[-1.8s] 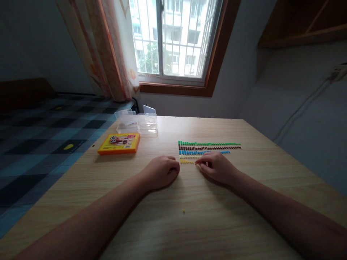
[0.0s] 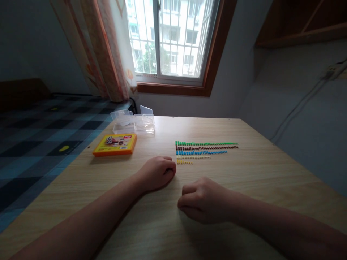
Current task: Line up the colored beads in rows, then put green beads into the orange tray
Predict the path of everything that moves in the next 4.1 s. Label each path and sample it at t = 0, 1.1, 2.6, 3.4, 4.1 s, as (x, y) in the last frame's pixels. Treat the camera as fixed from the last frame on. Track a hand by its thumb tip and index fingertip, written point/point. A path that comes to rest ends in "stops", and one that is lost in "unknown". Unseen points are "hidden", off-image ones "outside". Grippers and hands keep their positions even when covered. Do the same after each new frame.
left hand: (171, 172)/(172, 178) (170, 171)/(172, 178) (162, 157)/(163, 162) (159, 156)/(160, 162) (157, 158)/(160, 163)
right hand: (185, 209)/(185, 213) (195, 162)/(193, 165) (183, 174)/(189, 178) (186, 168)/(192, 175) (191, 167)/(198, 178)

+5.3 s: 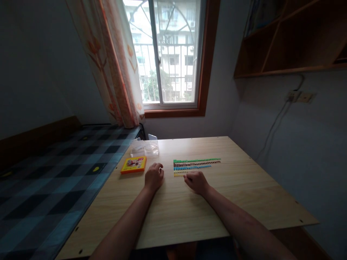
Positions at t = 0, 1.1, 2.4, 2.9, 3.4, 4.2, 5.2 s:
orange hinged box with yellow label: (134, 165) (135, 164) (173, 188) (191, 200) (189, 203) (190, 203) (187, 199)
left hand: (160, 170)/(163, 169) (145, 165)/(131, 163) (176, 205)/(168, 185) (186, 218)/(181, 193) (183, 221)/(182, 192) (180, 224)/(184, 197) (177, 209)/(178, 195)
right hand: (185, 176)/(190, 184) (189, 174)/(197, 181) (184, 191)/(181, 178) (200, 196)/(190, 192) (199, 198)/(188, 195) (201, 189)/(186, 196) (202, 191)/(191, 187)

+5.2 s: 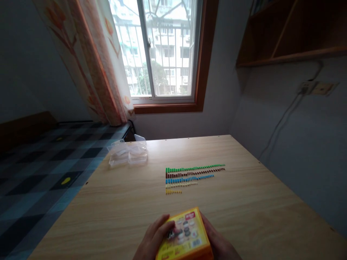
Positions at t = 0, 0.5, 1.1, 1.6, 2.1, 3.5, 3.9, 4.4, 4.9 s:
orange hinged box with yellow label: (184, 237) (175, 238) (173, 235) (181, 239) (182, 241) (183, 237) stops
right hand: (205, 223)/(189, 211) (201, 244)/(187, 214) (200, 249)/(190, 213) outside/(203, 221) outside/(197, 223) (205, 191)/(197, 182) (196, 183)/(190, 182) (195, 190)/(187, 190) (196, 188)/(189, 188)

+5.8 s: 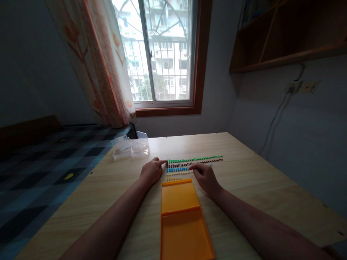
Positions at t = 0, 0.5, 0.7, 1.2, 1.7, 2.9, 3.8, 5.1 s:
green bead: (167, 162) (162, 164) (161, 165) (160, 167) hidden (173, 225) (165, 223) (165, 224)
left hand: (160, 166)/(166, 161) (161, 165)/(163, 162) (161, 165)/(162, 165) (161, 169)/(161, 167) (183, 235)/(182, 236) (169, 201)/(159, 205) (169, 201)/(159, 206) (167, 190)/(160, 199)
right hand: (195, 171)/(188, 171) (196, 169)/(189, 169) (196, 169)/(190, 169) (198, 169)/(191, 168) (197, 171)/(191, 173) (187, 225)/(180, 229) (180, 229)/(170, 225) (180, 157)/(177, 156)

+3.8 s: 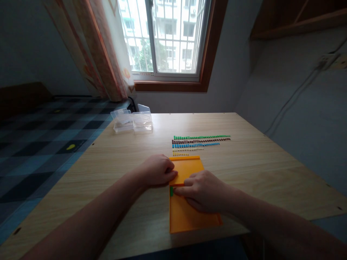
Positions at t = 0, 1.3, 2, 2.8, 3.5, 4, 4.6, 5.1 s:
green bead: (175, 137) (175, 137) (173, 136) (170, 134) (183, 198) (180, 199) (174, 194) (175, 194)
left hand: (174, 173)/(164, 177) (172, 163)/(165, 171) (171, 161)/(164, 171) (171, 162)/(163, 170) (172, 165)/(164, 170) stops
right hand: (186, 197)/(176, 194) (186, 132)/(182, 132) (173, 137)/(173, 135) (170, 132)/(172, 134) (184, 198)/(193, 198) (185, 201)/(192, 202) (183, 197)/(180, 197) (183, 197)/(185, 198)

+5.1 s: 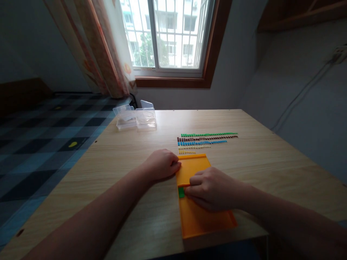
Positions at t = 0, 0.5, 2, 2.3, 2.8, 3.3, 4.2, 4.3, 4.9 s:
green bead: (182, 135) (182, 135) (178, 132) (192, 176) (193, 199) (185, 193) stops
right hand: (191, 196)/(194, 197) (190, 198)/(191, 197) (179, 133)/(177, 132) (194, 180)/(189, 177) (200, 200)/(199, 201) (193, 196)/(190, 198) (194, 196)/(193, 198) (194, 195)/(193, 198) (192, 193)/(192, 196)

